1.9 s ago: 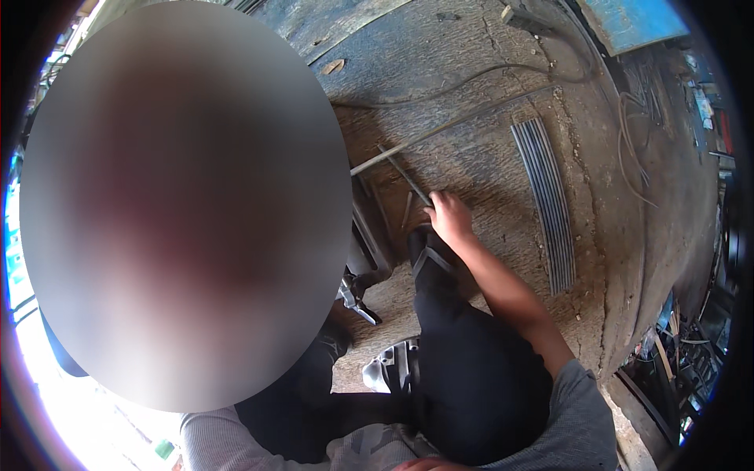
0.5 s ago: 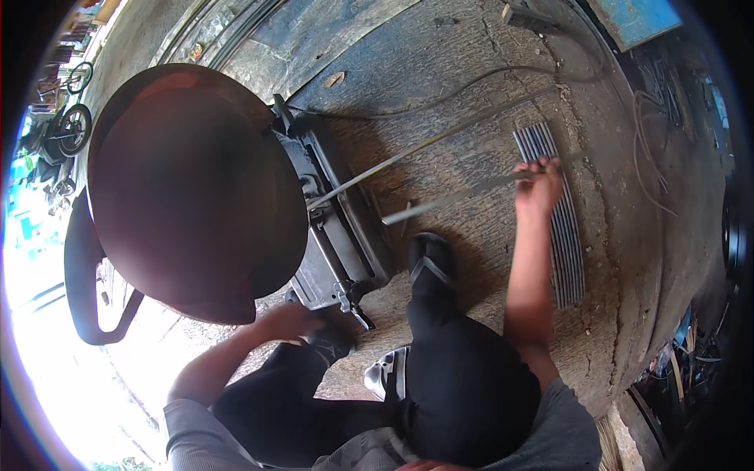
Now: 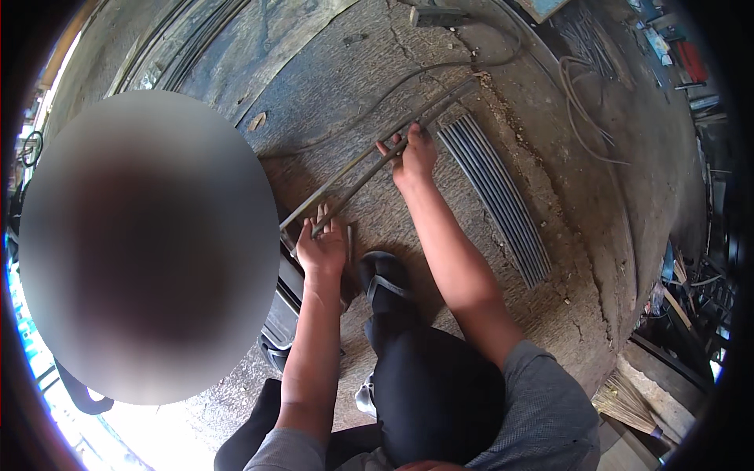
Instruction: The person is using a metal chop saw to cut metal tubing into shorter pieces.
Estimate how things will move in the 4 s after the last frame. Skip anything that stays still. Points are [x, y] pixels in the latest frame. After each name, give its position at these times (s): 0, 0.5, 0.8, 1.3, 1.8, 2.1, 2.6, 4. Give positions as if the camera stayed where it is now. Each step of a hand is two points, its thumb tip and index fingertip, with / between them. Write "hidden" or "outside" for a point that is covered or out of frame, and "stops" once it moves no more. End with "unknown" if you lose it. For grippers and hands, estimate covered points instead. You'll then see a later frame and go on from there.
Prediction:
short metal tube: [386, 157] [381, 157] [379, 155] [369, 159] [368, 161] [367, 160] [366, 159] [356, 172]
long metal tube: [357, 160] [357, 160] [355, 162] [344, 170] [341, 173] [338, 176] [341, 171] [325, 185]
left hand: [302, 221]/[312, 213] [309, 210]/[317, 200] [310, 203]/[317, 197] [312, 198]/[316, 191] [316, 196]/[318, 190] [314, 196]/[318, 189] [309, 199]/[315, 190] [296, 211]/[301, 206]
right hand: [416, 126]/[413, 122] [417, 120]/[414, 121] [413, 118]/[414, 115] [415, 116]/[416, 115] [423, 115]/[422, 113] [423, 113]/[420, 114] [422, 108]/[419, 109] [410, 122]/[410, 121]

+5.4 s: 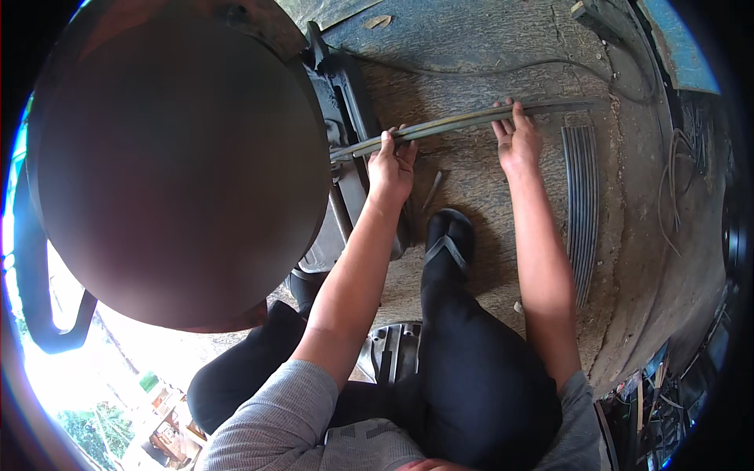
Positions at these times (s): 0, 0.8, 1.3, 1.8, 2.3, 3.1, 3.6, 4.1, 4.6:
short metal tube: [457, 125] [464, 123] [478, 119] [474, 121] [481, 116] [485, 116] [488, 117] [472, 121] [470, 120]
long metal tube: [434, 124] [433, 124] [446, 119] [444, 119] [448, 117] [453, 116] [454, 118] [441, 121] [439, 122]
red metal chop saw: [183, 165] [183, 165] [183, 165] [194, 131] [195, 130] [199, 135] [191, 155] [236, 168] [251, 174]
left hand: [383, 135]/[393, 131] [394, 140]/[407, 140] [376, 412]/[405, 397] [77, 319]/[61, 276] [74, 307]/[47, 292] [152, 293]/[128, 274] [178, 342]/[159, 329] [213, 375]/[199, 365] [278, 378]/[280, 386]
right hand: [521, 105]/[517, 102] [480, 113]/[477, 112] [474, 112]/[471, 110] [477, 111]/[470, 112] [476, 110]/[470, 112] [476, 110]/[469, 112] [477, 109]/[471, 113] stops

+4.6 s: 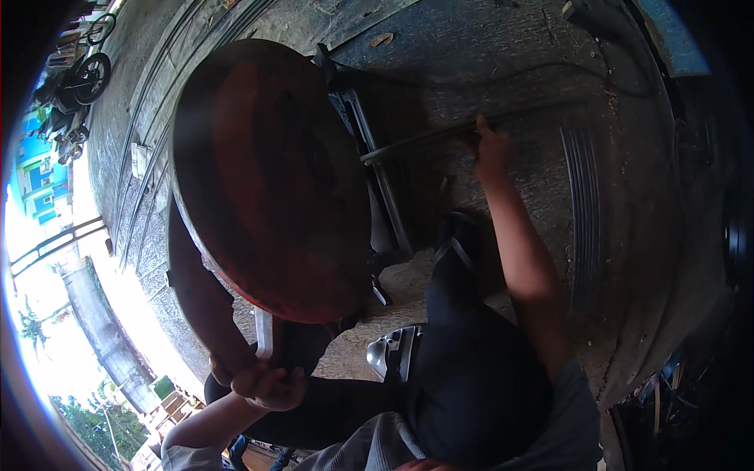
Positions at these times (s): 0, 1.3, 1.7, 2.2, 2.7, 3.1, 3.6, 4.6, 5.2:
left hand: [292, 367]/[293, 373] [312, 362]/[313, 368] [312, 362]/[306, 364] [311, 361]/[311, 367] [312, 362]/[306, 366] [314, 362]/[316, 368] [313, 363]/[317, 370] [307, 361]/[301, 364] [303, 359]/[296, 363]

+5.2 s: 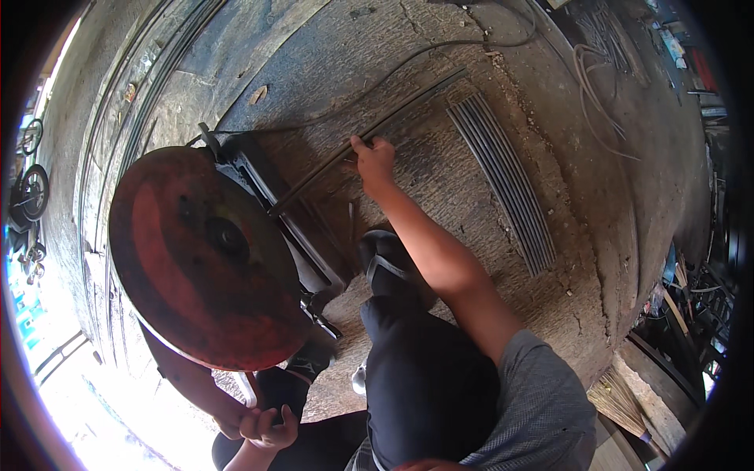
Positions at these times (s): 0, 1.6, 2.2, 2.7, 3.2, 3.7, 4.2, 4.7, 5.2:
left hand: [279, 408]/[271, 413] [278, 407]/[267, 411] [279, 404]/[271, 409] [275, 405]/[265, 408] [281, 406]/[277, 411] [282, 405]/[280, 409] [284, 406]/[287, 411] [297, 413]/[299, 415] [301, 419]/[305, 421]

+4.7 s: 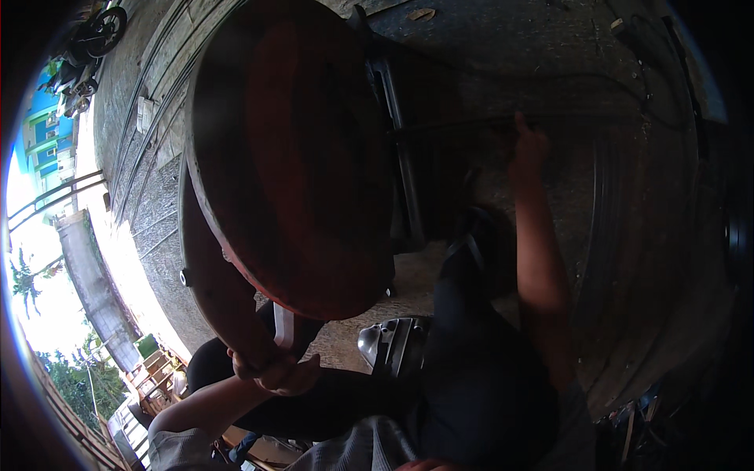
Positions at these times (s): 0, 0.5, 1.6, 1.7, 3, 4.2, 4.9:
short metal tube: [509, 121] [509, 123] [568, 192] [571, 190] [488, 213] stops
long metal tube: [477, 120] [476, 122] [494, 115] stops
red metal chop saw: [289, 159] [288, 162] [307, 150] [311, 149] [284, 236] [267, 236] [240, 310]
metal vise crank handle: [387, 280] [387, 280] [387, 280] [387, 280] [380, 291] [385, 265] [386, 265]
left hand: [308, 355]/[313, 361] [305, 361]/[311, 366] [306, 348]/[308, 358] [305, 347]/[306, 356] [318, 342]/[312, 326] [313, 343]/[310, 327] [238, 316]/[164, 254]
right hand: [516, 114]/[516, 122] [516, 114]/[517, 121] [573, 177]/[575, 173] [573, 184]/[574, 179] [401, 284]/[408, 271] [395, 257]/[393, 249] [392, 260]/[390, 257]

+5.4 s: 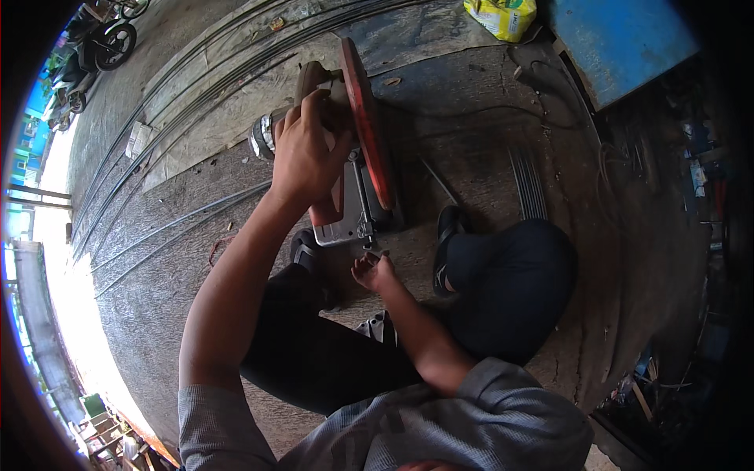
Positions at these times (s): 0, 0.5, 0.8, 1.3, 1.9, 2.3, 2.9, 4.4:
left hand: [345, 134]/[326, 94] [346, 132]/[325, 93] [346, 134]/[325, 95] [345, 134]/[326, 95] [345, 133]/[326, 94] [346, 132]/[328, 95] [341, 136]/[326, 96] [312, 113]/[319, 123]
right hand: [380, 247]/[365, 253] [380, 246]/[392, 241] [376, 247]/[379, 248] [384, 238]/[369, 247] [379, 244]/[373, 240] [364, 247]/[377, 247] [363, 241]/[371, 246] [389, 237]/[376, 243]

